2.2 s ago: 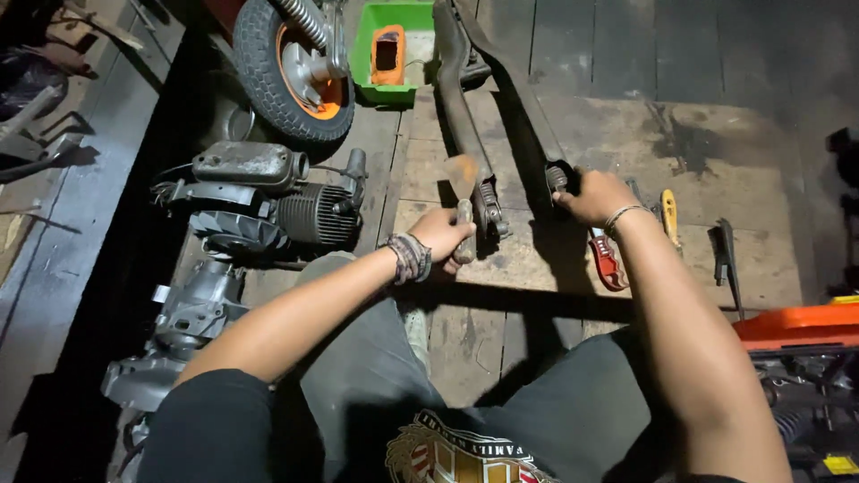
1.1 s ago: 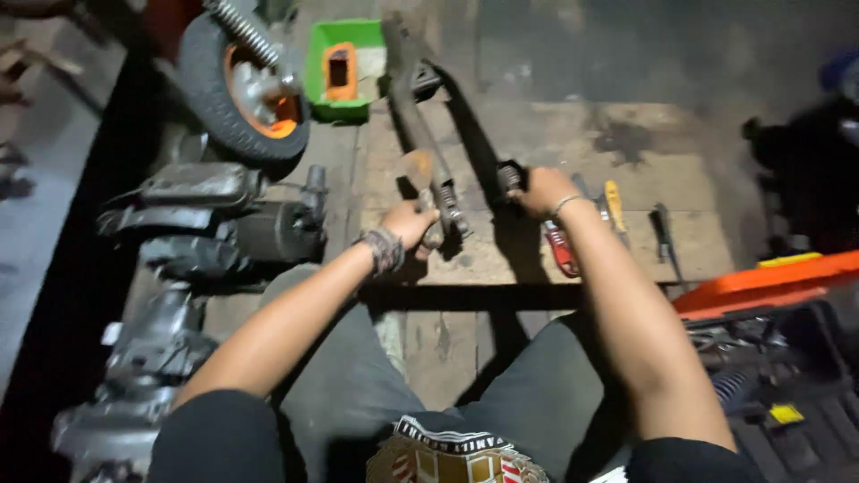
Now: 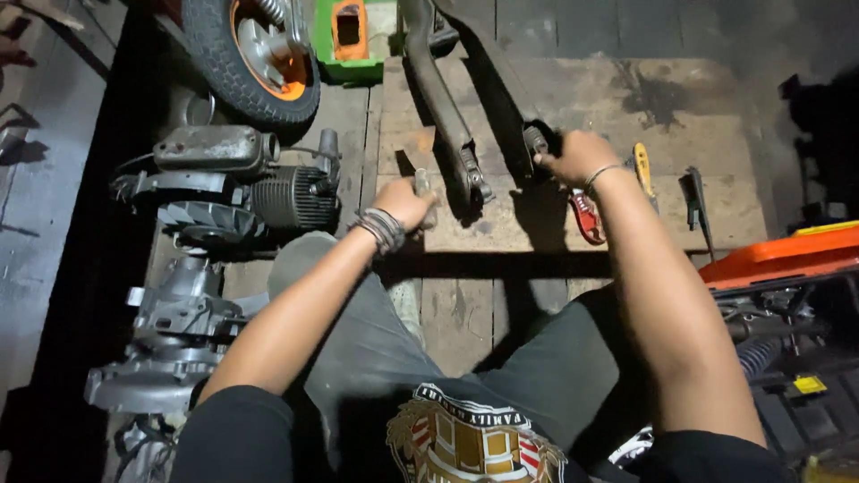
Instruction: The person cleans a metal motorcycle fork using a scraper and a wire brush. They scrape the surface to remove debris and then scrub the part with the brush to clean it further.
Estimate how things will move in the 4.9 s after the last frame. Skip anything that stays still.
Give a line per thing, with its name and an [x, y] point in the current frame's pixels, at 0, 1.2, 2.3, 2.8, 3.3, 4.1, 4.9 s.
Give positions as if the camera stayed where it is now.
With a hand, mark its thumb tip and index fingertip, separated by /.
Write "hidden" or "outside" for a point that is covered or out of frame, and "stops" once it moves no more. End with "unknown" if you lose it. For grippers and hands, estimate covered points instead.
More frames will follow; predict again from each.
rusty scraper with pale handle: [421, 174] [604, 95] [589, 117] [602, 129] [611, 130] [599, 116] [604, 110]
left hand: [436, 195]/[422, 189] [512, 143]/[504, 112] [484, 148]/[480, 128] [479, 154]/[473, 137] [480, 153]/[474, 134] [480, 153]/[474, 133] [485, 154]/[476, 127]
right hand: [538, 160]/[560, 154] [610, 129]/[635, 116] [599, 139]/[601, 128] [620, 148]/[625, 128] [627, 152]/[632, 134] [626, 149]/[636, 118] [637, 128]/[638, 102]

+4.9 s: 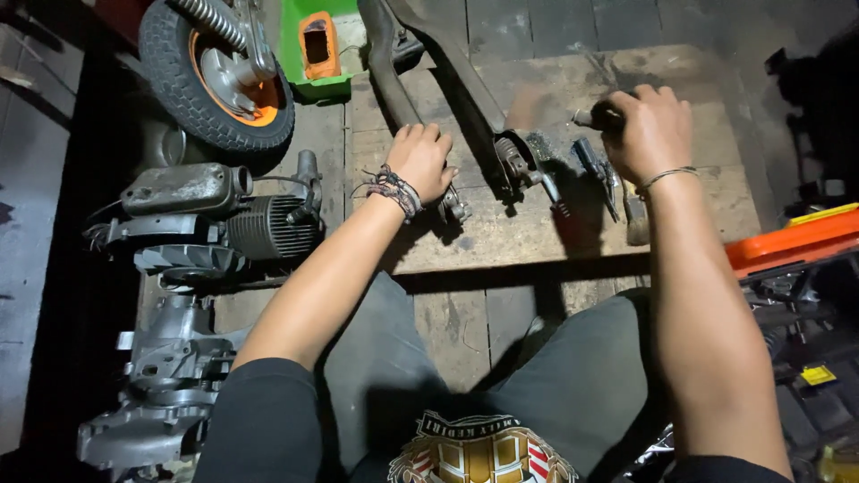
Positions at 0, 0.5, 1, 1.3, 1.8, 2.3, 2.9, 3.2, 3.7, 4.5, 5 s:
right hand: [608, 132]/[606, 104] [610, 132]/[611, 104] [609, 121]/[612, 106] [613, 118]/[606, 93] [633, 102]/[614, 98] [627, 105]/[610, 98] [621, 101]/[605, 102] [629, 101]/[611, 103] [624, 101]/[613, 100] [642, 109]/[611, 89] [654, 107]/[612, 89]

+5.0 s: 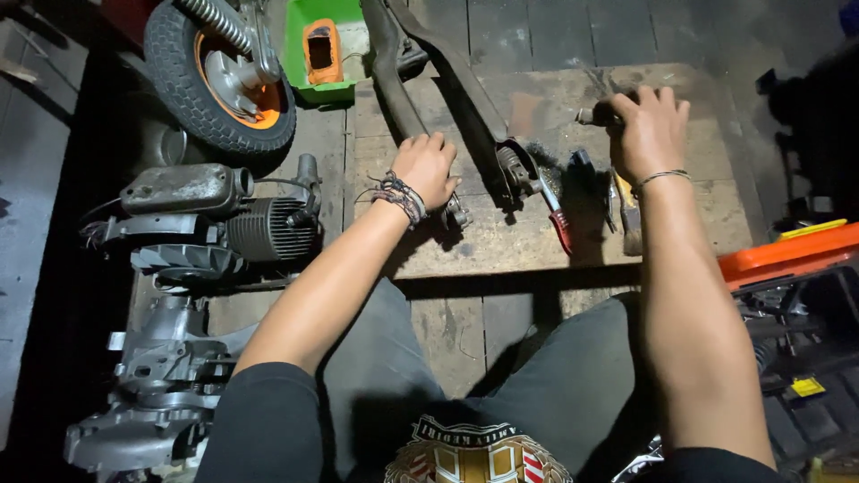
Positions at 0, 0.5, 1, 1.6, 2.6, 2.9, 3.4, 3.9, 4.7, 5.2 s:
right hand: [652, 121]/[611, 102] [652, 118]/[612, 101] [636, 119]/[603, 101] [651, 123]/[612, 101] [646, 121]/[612, 102] [645, 123]/[608, 100] [647, 120]/[611, 99] [632, 122]/[605, 102] [655, 124]/[611, 100] [623, 116]/[613, 102]

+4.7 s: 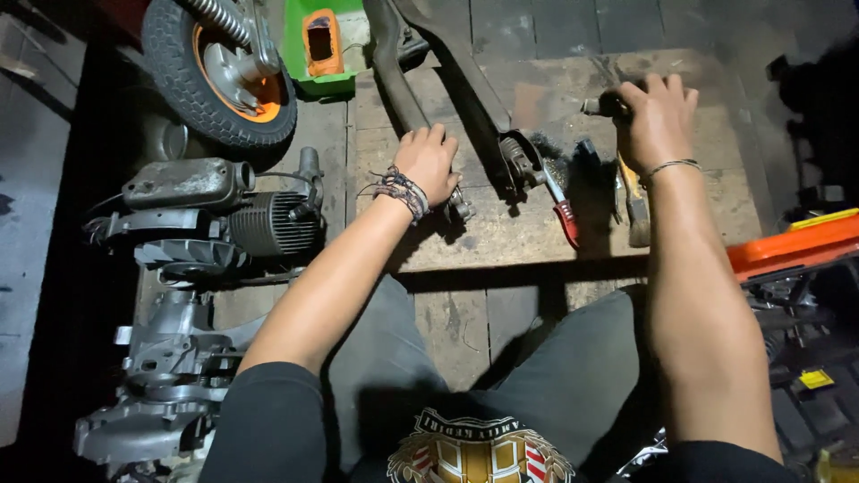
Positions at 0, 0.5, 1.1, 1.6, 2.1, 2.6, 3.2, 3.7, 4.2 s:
rusty scraper with pale handle: [581, 106] [580, 105] [588, 111] [579, 115] [575, 117] [572, 119] [570, 120] [566, 120] [581, 107]
right hand: [661, 114]/[617, 89] [628, 106]/[618, 92] [639, 118]/[626, 92] [635, 118]/[611, 93] [637, 120]/[604, 95] [635, 128]/[601, 103] [621, 114]/[597, 104] [583, 141]/[589, 133] [607, 123]/[601, 133]

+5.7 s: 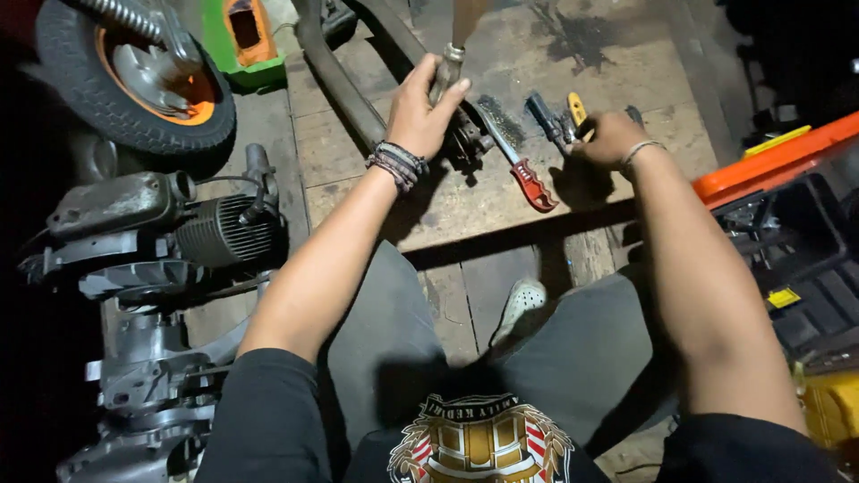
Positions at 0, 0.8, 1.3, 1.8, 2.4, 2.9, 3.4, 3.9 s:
rusty scraper with pale handle: [454, 54] [428, 71] [492, 67] [551, 97] [520, 105] [526, 112] [519, 117] [519, 117]
red-handled wire brush: [514, 156] [540, 126] [635, 56] [682, 49] [651, 70] [639, 66] [598, 60] [467, 140]
left hand: [465, 78]/[449, 88] [436, 108]/[408, 92] [489, 90]/[479, 93] [549, 144]/[539, 119] [531, 147]/[516, 126] [547, 169]/[522, 119] [507, 171]/[514, 150] [352, 184]/[341, 157]
right hand: [571, 151]/[580, 133] [549, 153]/[573, 155] [629, 100]/[637, 87] [659, 89]/[679, 83] [643, 105]/[659, 107] [631, 90]/[647, 100] [601, 81]/[600, 61] [489, 142]/[499, 153]

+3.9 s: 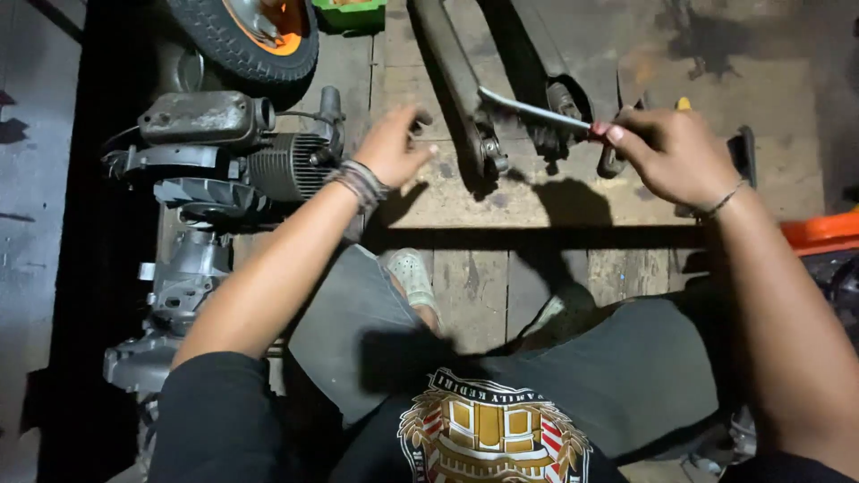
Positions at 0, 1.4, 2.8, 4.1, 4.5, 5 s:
red-handled wire brush: [580, 125] [540, 141] [541, 160] [529, 149] [521, 144] [529, 147]
left hand: [438, 146]/[432, 116] [477, 169]/[465, 94] stops
right hand: [603, 132]/[606, 146] [575, 173]/[562, 143] [561, 198]/[558, 186] [559, 186]/[545, 165] [545, 186]/[526, 160] [561, 187]/[542, 165]

